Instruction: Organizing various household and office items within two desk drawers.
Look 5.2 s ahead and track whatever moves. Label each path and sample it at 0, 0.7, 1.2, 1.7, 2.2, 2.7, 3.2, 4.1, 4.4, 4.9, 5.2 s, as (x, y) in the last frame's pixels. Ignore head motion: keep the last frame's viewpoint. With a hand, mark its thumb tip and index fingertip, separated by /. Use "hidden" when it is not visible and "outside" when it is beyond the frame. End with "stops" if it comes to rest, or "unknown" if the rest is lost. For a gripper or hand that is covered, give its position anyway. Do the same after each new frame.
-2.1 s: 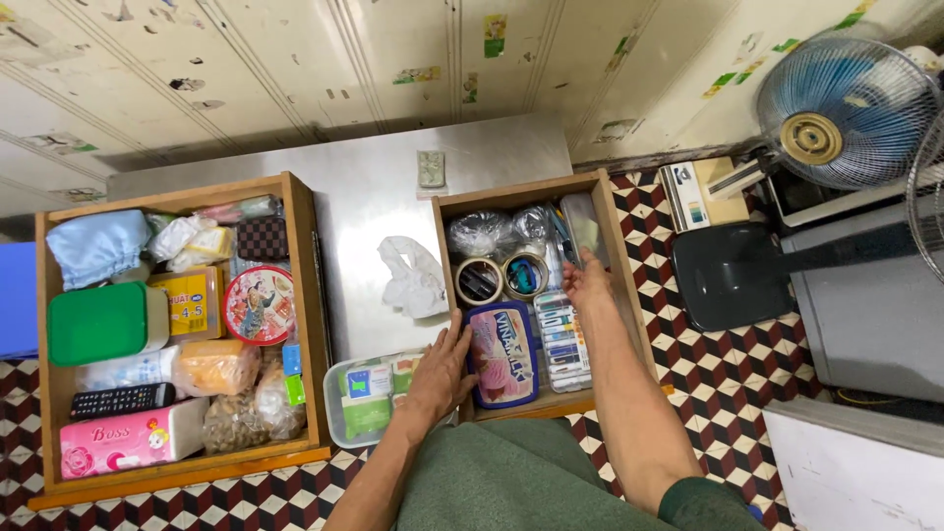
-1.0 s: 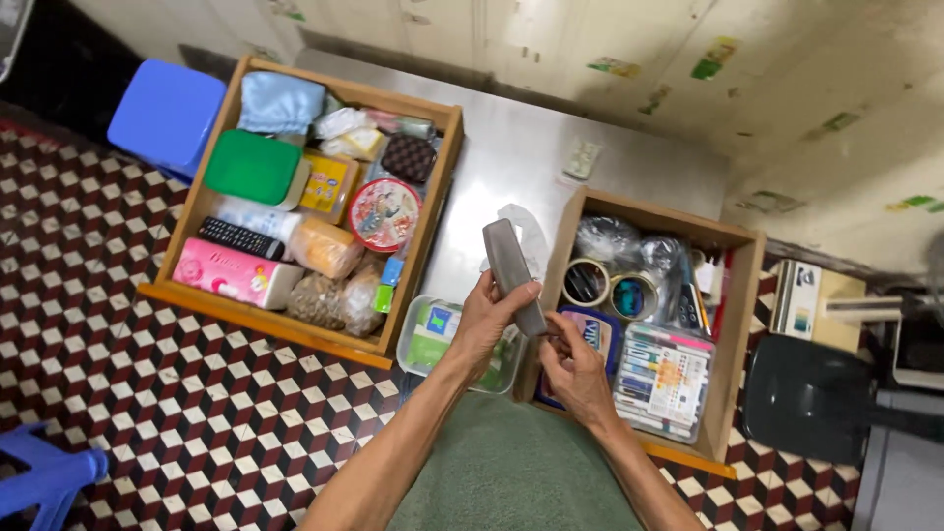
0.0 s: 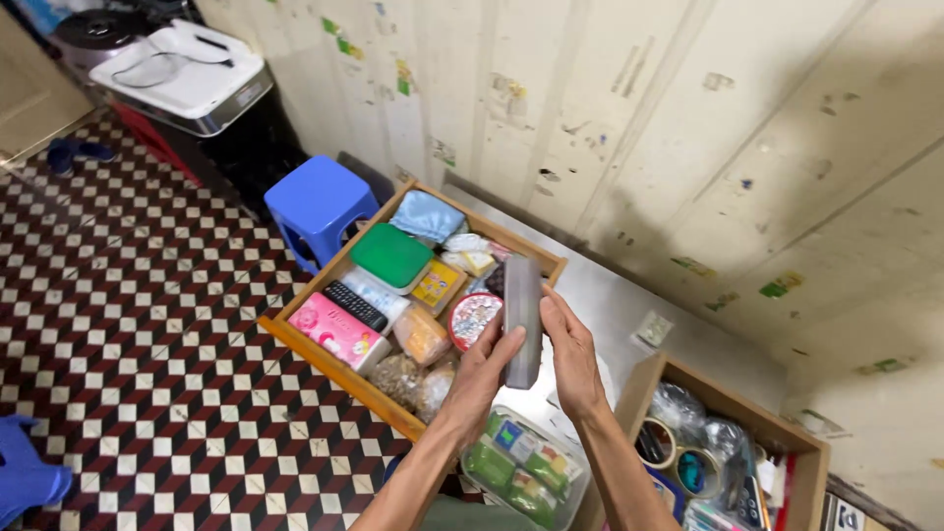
translucent grey glasses case: (521, 320) (427, 205) (439, 196) (440, 201) (478, 224) (515, 219) (516, 221) (531, 258) (529, 265) (525, 269) (524, 280)
black-framed eyeglasses: hidden hidden hidden hidden hidden hidden hidden (522, 279) (520, 285) (520, 289) (518, 300)
light green cleaning cloth: hidden hidden hidden hidden hidden hidden hidden (523, 265) (520, 271) (519, 275) (518, 289)
left hand: (520, 330)/(517, 298) (456, 237)/(454, 228) (464, 227)/(464, 215) (461, 229)/(466, 214) (495, 268)/(493, 216) (498, 230)/(497, 200) (518, 248)/(507, 221) (500, 281)/(517, 254) (500, 288)/(518, 257) (500, 293)/(519, 263) (510, 289)/(528, 271)
right hand: (545, 302)/(534, 282) (472, 251)/(478, 225) (480, 239)/(485, 209) (477, 247)/(484, 212) (541, 228)/(499, 237) (529, 265)/(539, 233) (534, 269)/(541, 235) (578, 264)/(568, 260) (581, 274)/(567, 271) (578, 279)/(567, 274) (576, 290)/(565, 289)

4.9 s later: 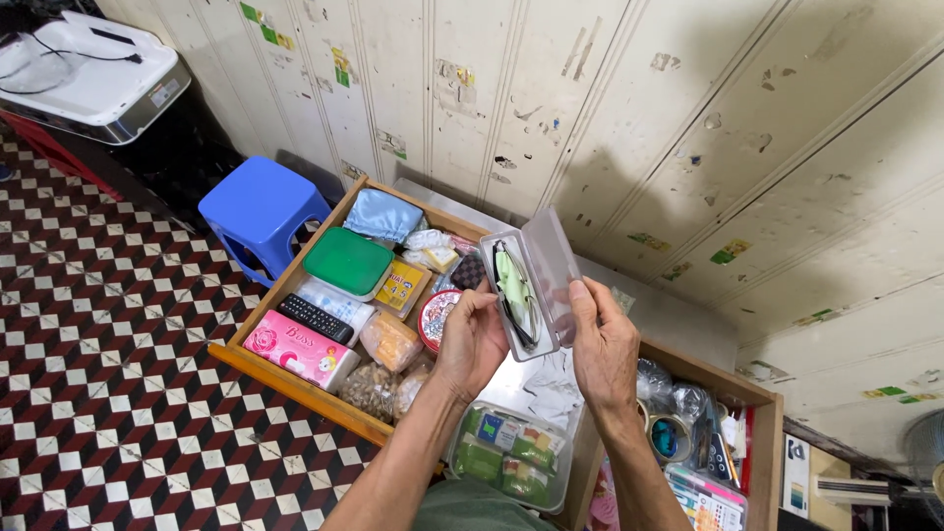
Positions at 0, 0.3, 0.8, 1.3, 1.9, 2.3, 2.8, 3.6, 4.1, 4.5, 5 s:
translucent grey glasses case: (529, 286) (528, 296) (515, 388) (512, 396) (510, 386) (527, 404) stops
black-framed eyeglasses: (513, 295) (512, 305) (498, 404) (484, 410) (491, 411) (497, 406) (509, 407) (531, 410) (533, 402) (535, 394) (560, 375)
light green cleaning cloth: (510, 280) (511, 294) (496, 398) (490, 406) (498, 402) (522, 394) (527, 436) (552, 408) (533, 371) (560, 405) (553, 366)
left hand: (491, 299)/(507, 265) (501, 293)/(516, 272) (492, 406)/(489, 398) (492, 424)/(484, 416) (484, 422)/(478, 418) (478, 398)/(479, 384) (502, 417)/(509, 404) (519, 405)/(517, 401) (524, 393)/(520, 391) (535, 401)/(536, 395) (531, 391)/(534, 393)
right hand: (576, 283)/(562, 276) (572, 292)/(560, 290) (541, 389)/(539, 380) (496, 425)/(501, 411) (513, 412)/(516, 409) (533, 422)/(533, 415) (550, 461)/(548, 437) (553, 413)/(556, 400) (539, 396)/(537, 381) (584, 412)/(587, 404) (564, 386)/(586, 378)

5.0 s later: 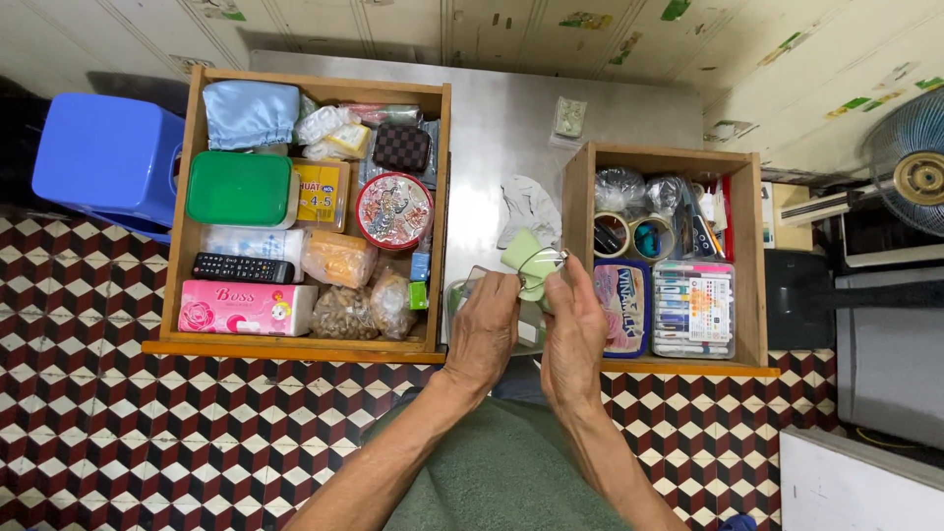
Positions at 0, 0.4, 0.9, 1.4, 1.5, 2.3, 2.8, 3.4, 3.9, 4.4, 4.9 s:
translucent grey glasses case: (519, 317) (519, 317) (519, 317) (519, 317) (519, 317) (519, 317) (519, 317) (519, 317) (502, 298) (498, 299) (494, 296)
black-framed eyeglasses: (540, 265) (529, 262) (503, 254) (503, 254) (512, 250) (502, 263) (516, 281) (496, 298) (495, 307) stops
light green cleaning cloth: (528, 261) (530, 277) (515, 285) (532, 295) (527, 302) (531, 322) (534, 335) (507, 330) (491, 313) stops
left hand: (515, 294)/(519, 296) (532, 290)/(540, 289) (499, 267)/(521, 268) (509, 266)/(524, 263) (513, 266)/(525, 264) (509, 278)/(519, 275) (510, 272)/(507, 255) (479, 289)/(483, 286) (461, 306)/(455, 291) (459, 315)/(457, 298) (453, 312)/(454, 290)
right hand: (549, 281)/(568, 254) (549, 262)/(553, 247) (504, 287)/(505, 281) (539, 291)/(533, 277) (520, 297)/(512, 284) (515, 314)/(513, 292) (528, 323)/(526, 294) (508, 322)/(513, 311) (522, 341)/(523, 339) (510, 342)/(514, 303) (517, 339)/(515, 335)

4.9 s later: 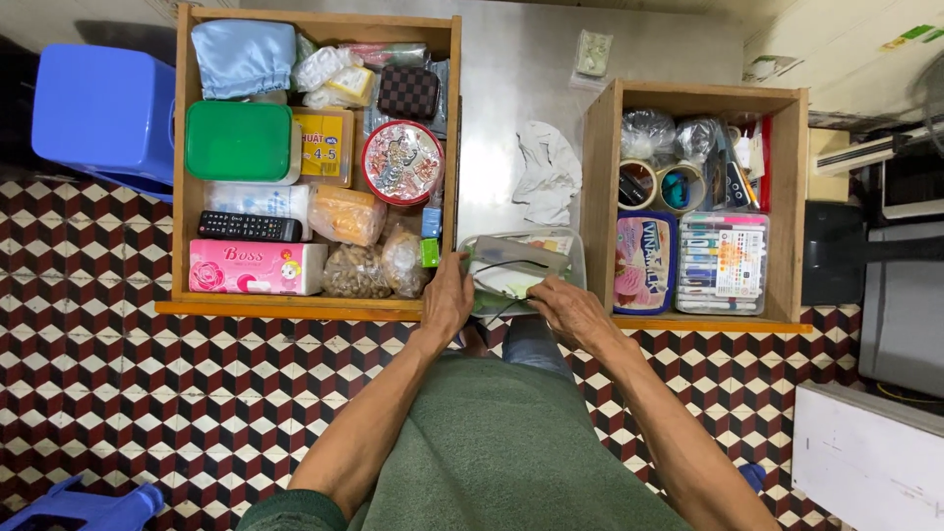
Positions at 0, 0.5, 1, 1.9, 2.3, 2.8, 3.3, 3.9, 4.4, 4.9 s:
translucent grey glasses case: (515, 265) (518, 266) (522, 274) (519, 281) (514, 280) (517, 276) (517, 265) (518, 265) (522, 273) (522, 292)
light green cleaning cloth: (509, 282) (509, 282) (509, 282) (509, 282) (509, 282) (509, 282) (522, 277) (526, 273) hidden hidden
left hand: (468, 278)/(468, 255) (487, 296)/(496, 258) (487, 298)/(489, 275) (478, 301)/(491, 294) (482, 287)/(483, 280) (496, 299)/(498, 289) (489, 284)/(491, 269) (493, 277)/(474, 240) (490, 269)/(496, 247) (490, 293)/(508, 259)
right hand: (535, 306)/(533, 301) (536, 300)/(534, 298) (531, 300)/(530, 293) (545, 300)/(546, 300) (546, 305)/(540, 304) (536, 297)/(535, 299) (546, 301)/(532, 285) (543, 307)/(539, 278) (544, 309)/(538, 289) (555, 336)/(551, 310)

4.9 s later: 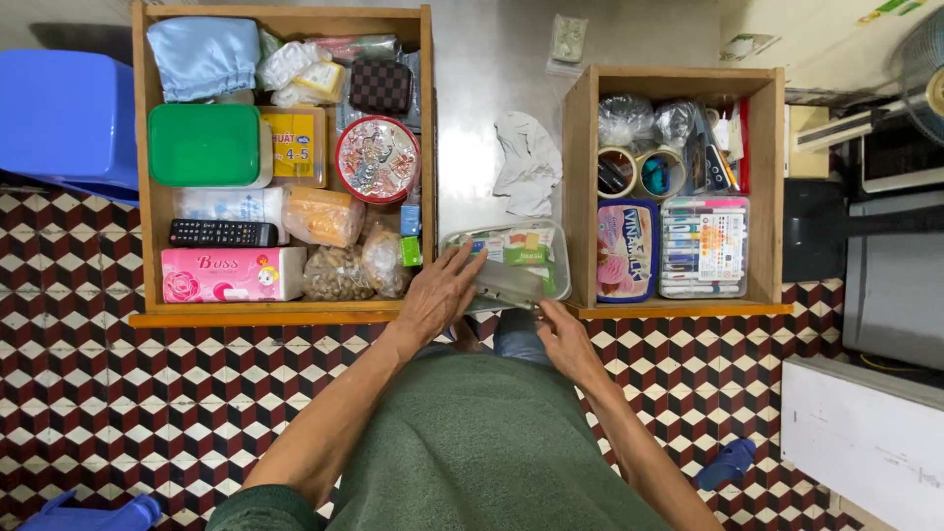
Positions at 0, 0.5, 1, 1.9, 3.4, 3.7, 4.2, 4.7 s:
translucent grey glasses case: (504, 283) (504, 284) (510, 276) (334, 266) (213, 200) stops
left hand: (473, 286)/(489, 251) (476, 297)/(495, 270) (494, 313)/(482, 273) (307, 264)/(314, 283) (237, 229)/(215, 195) (333, 247)/(346, 219) (472, 271)/(484, 248) (502, 277)/(502, 239)
right hand: (540, 325)/(535, 299) (536, 287)/(545, 286) (527, 275)/(537, 272) (368, 281)/(375, 262) (244, 224)/(271, 191) (370, 238)/(392, 228) (610, 237)/(613, 231) (624, 175)/(623, 162)

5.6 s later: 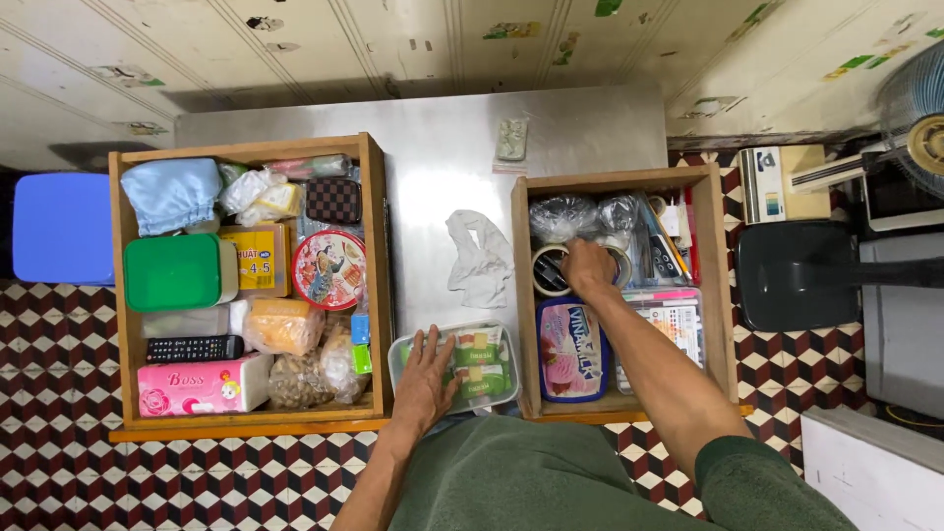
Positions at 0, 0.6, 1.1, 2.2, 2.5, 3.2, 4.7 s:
stacked pair of yellowish tape rolls: (553, 270) (557, 271) (558, 267) (426, 224) (414, 231) stops
clear tape roll: (614, 265) (614, 265) (614, 265) (614, 265) (614, 265) (601, 270) (400, 275)
left hand: (462, 381)/(453, 338) (463, 373)/(454, 334) (463, 375)/(456, 335) (429, 316)/(416, 300) (444, 321)/(433, 302) (482, 368)/(466, 346) (400, 342)/(386, 316)
right hand: (570, 258)/(570, 260) (575, 262)/(578, 263) (576, 263)/(581, 256) (417, 230)/(436, 238) (514, 255)/(515, 245) (574, 279)/(606, 258) (396, 311)/(384, 278)

